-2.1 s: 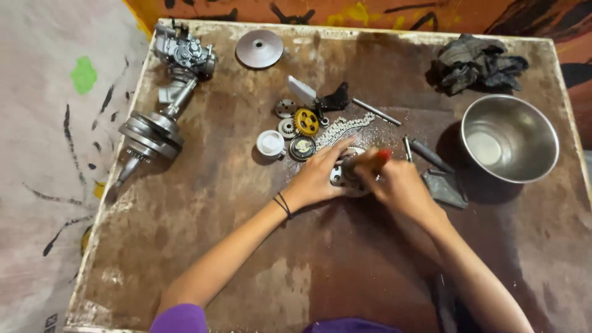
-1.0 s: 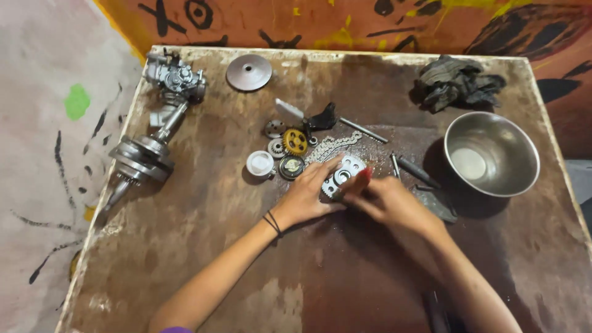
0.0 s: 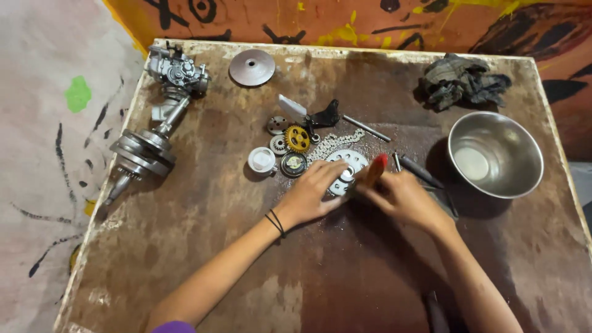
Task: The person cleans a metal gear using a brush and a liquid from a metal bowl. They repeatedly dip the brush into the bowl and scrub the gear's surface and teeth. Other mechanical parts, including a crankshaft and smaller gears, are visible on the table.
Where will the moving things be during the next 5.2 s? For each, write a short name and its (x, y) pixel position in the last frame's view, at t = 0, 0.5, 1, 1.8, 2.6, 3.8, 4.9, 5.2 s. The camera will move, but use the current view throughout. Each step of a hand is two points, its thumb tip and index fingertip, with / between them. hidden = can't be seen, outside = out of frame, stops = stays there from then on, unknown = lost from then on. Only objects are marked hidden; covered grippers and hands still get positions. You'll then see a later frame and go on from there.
yellow paintbrush with red tip: (369, 178) (370, 177) (373, 174) (378, 176) (381, 173) (383, 163) (393, 159) (390, 166)
left hand: (343, 199)/(346, 164) (346, 205)/(346, 170) (347, 208)/(349, 172) (346, 209)/(354, 166) (347, 218)/(355, 164) stops
right hand: (364, 186)/(362, 174) (363, 186)/(364, 175) (369, 185)/(371, 175) (368, 185)/(365, 172) (367, 184)/(370, 174) (374, 178)/(377, 169) stops

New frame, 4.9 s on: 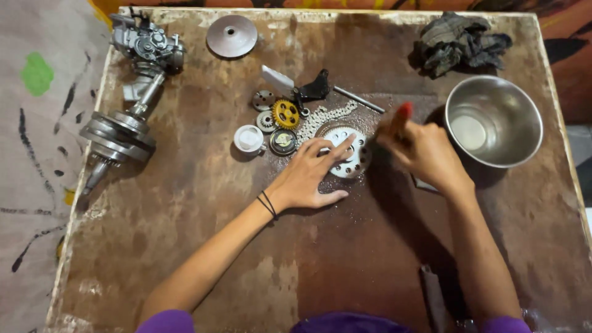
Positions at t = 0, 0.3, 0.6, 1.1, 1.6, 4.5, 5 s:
yellow paintbrush with red tip: (392, 130) (390, 138) (382, 151) (415, 125) (513, 99) (561, 80) (409, 136)
left hand: (345, 197)/(351, 135) (345, 197)/(352, 136) (346, 197)/(354, 137) (346, 196)/(353, 135) (346, 196)/(352, 135) (345, 195)/(356, 142) (340, 176)/(332, 126)
right hand: (380, 149)/(377, 135) (376, 149)/(374, 137) (377, 156)/(374, 144) (402, 134)/(403, 121) (486, 109)/(494, 104) (561, 98)/(573, 87) (384, 148)/(382, 133)

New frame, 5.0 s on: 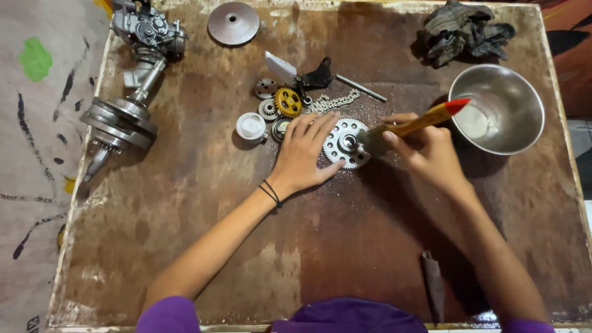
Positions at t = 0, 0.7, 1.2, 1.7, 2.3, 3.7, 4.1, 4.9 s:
yellow paintbrush with red tip: (413, 124) (355, 107) (364, 111) (377, 107) (353, 151) (378, 131) (376, 132) (387, 134)
left hand: (343, 164)/(336, 113) (345, 170)/(327, 122) stops
right hand: (388, 136)/(386, 120) (353, 124)/(347, 115) (356, 133)/(344, 120) (362, 131)/(354, 117) (362, 152)/(336, 137) (358, 137)/(354, 130) (358, 128)/(356, 126) (369, 127)/(366, 127)

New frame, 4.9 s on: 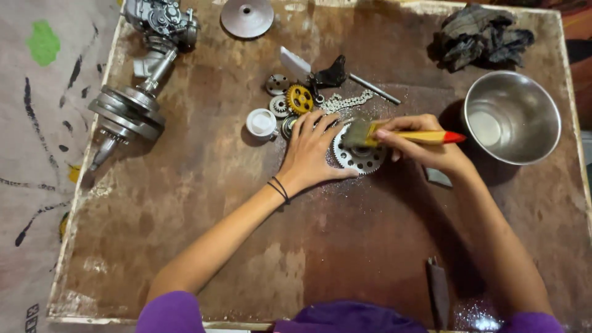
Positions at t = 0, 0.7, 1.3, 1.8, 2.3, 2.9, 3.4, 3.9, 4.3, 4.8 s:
yellow paintbrush with red tip: (402, 136) (394, 137) (378, 158) (389, 147) (394, 145) (384, 155) (396, 143) (405, 138) (382, 156) (386, 149)
right hand: (384, 128)/(380, 128) (377, 125)/(379, 122) (367, 140)/(367, 140) (374, 134)/(376, 132) (373, 141)/(374, 138) (368, 144)/(367, 137) (376, 137)/(373, 135) (382, 130)/(382, 130) (367, 141)/(370, 137) (369, 140)/(371, 133)

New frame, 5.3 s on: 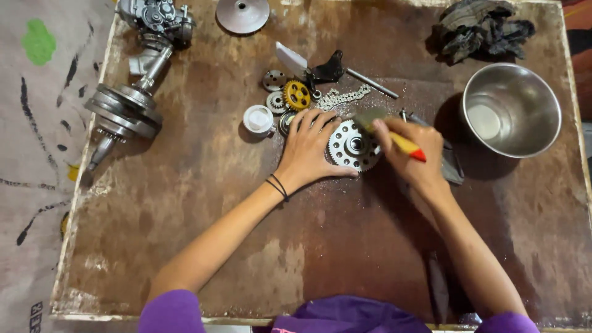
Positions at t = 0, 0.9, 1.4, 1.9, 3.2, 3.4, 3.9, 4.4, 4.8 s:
yellow paintbrush with red tip: (392, 137) (383, 159) (419, 134) (389, 171) (412, 158) (413, 158) (421, 157) (438, 169) (395, 115)
left hand: (353, 175)/(339, 121) (354, 176)/(338, 120) (353, 174)/(337, 120) (346, 163)/(337, 120) (345, 166)/(342, 126) (345, 165)/(343, 126) (346, 167)/(340, 131) (342, 186)/(338, 151) (367, 207)/(359, 162)
right hand: (372, 130)/(375, 128) (369, 142)/(370, 140) (400, 119)/(400, 127) (371, 158)/(367, 155) (395, 146)/(391, 144) (394, 155)/(389, 151) (399, 156)/(395, 154) (419, 158)/(411, 155) (378, 110)/(379, 104)

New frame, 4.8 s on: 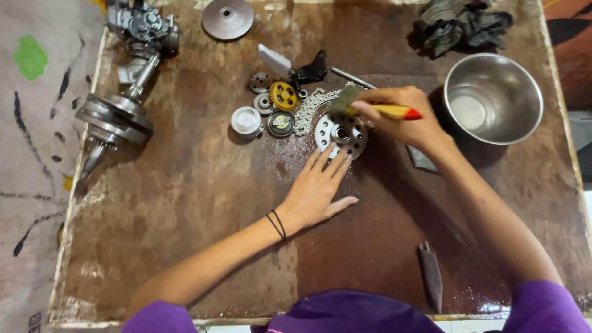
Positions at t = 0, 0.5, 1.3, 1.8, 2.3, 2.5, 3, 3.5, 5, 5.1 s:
yellow paintbrush with red tip: (376, 108) (390, 144) (402, 157) (391, 167) (397, 162) (404, 144) (410, 143) (402, 150) (403, 149) (402, 130)
large silver gear with holes: (340, 135) (337, 135) (343, 135) (342, 135) (341, 136) (340, 136) (342, 136) (338, 138) (334, 141) (331, 142)
left hand: (356, 201)/(345, 156) (363, 207)/(344, 156) (342, 137)/(345, 54) (341, 140)/(362, 61) (338, 139)/(366, 63) (338, 138)/(367, 64) (336, 137)/(367, 64) (335, 136)/(366, 68) (334, 138)/(368, 59) (334, 141)/(368, 60)
right hand: (359, 104)/(361, 99) (372, 142)/(375, 134) (383, 152)/(380, 145) (372, 163)/(369, 156) (379, 154)/(378, 149) (380, 149)/(377, 145) (385, 145)/(378, 147) (382, 147)/(375, 146) (381, 148)/(375, 154) (383, 135)/(375, 139)

